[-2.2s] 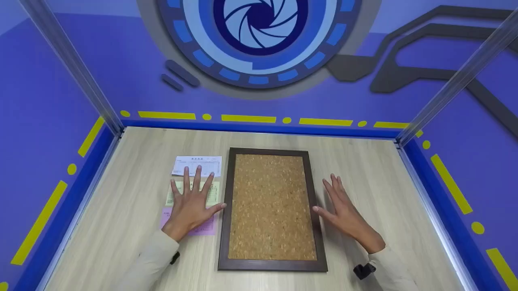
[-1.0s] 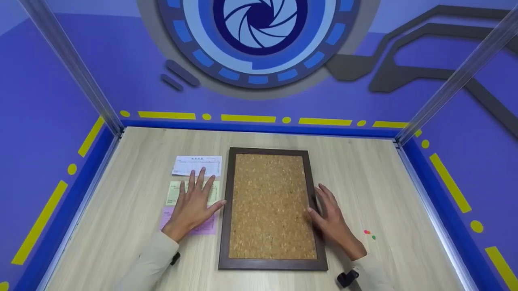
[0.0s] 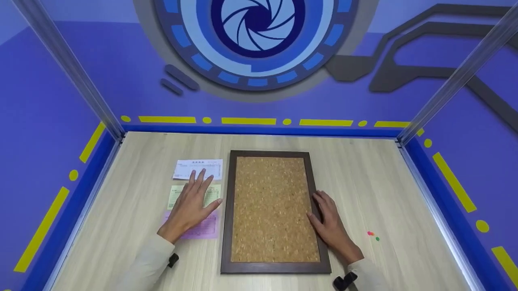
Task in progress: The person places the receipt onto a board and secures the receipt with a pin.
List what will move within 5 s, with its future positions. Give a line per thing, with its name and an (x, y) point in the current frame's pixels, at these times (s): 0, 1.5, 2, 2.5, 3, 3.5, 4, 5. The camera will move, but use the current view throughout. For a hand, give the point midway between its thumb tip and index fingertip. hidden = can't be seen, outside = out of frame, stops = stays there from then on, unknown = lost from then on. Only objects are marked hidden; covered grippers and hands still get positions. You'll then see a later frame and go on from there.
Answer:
left hand: (220, 191) (190, 188) (182, 189) (180, 194) (180, 192) (180, 192) (180, 196) (178, 196)

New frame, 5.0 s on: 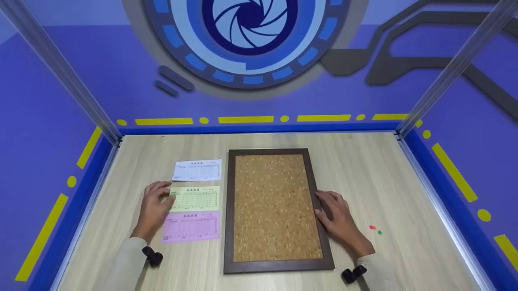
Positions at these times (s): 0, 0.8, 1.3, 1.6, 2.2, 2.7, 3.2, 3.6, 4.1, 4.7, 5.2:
green receipt: (193, 198) (191, 196) (196, 195) (196, 193) (193, 188) (192, 188) (195, 185) (198, 185) (205, 184) (211, 183) (220, 182)
left hand: (177, 198) (174, 192) (180, 190) (179, 189) (176, 185) (175, 185) (177, 183) (181, 184) (187, 182) (193, 181) (202, 179)
right hand: (318, 204) (318, 204) (318, 204) (318, 204) (318, 205) (319, 204) (318, 205) (319, 205) (316, 199) (296, 194) (287, 193)

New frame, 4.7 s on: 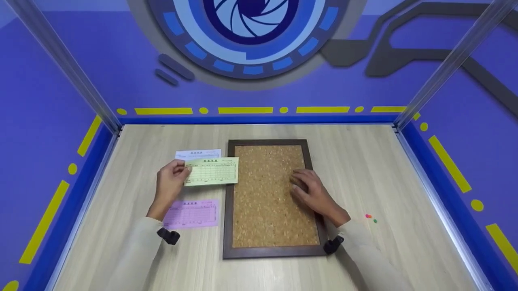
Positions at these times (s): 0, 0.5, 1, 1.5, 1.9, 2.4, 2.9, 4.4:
green receipt: (211, 171) (220, 170) (231, 170) (243, 167) (253, 167) (258, 167) (265, 170) (269, 163)
left hand: (193, 170) (202, 168) (212, 167) (224, 165) (234, 166) (240, 165) (246, 168) (250, 162)
right hand: (294, 183) (286, 183) (280, 183) (278, 180) (279, 177) (285, 181) (292, 184) (295, 177)

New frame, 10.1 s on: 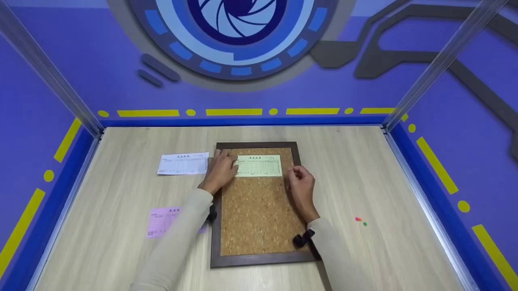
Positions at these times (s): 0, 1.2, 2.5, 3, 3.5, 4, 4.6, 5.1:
right hand: (291, 173) (289, 176) (329, 187) (335, 189) (346, 192) (352, 196) (357, 205) (358, 212)

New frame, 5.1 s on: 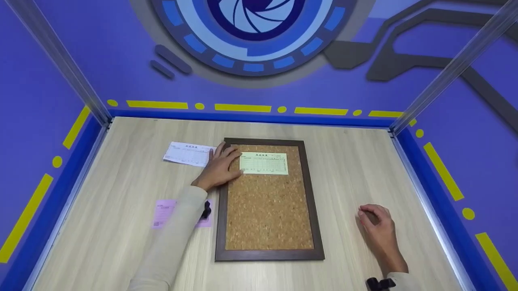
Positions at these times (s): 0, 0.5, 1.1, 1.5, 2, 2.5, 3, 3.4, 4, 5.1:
pink push pin: (361, 221) (361, 221) (361, 221) (362, 221) (362, 221) (364, 219) (368, 217) (371, 211) (365, 194) (341, 179)
right hand: (362, 213) (363, 220) (363, 224) (363, 224) (362, 223) (366, 220) (369, 219) (372, 212) (366, 197) (342, 182)

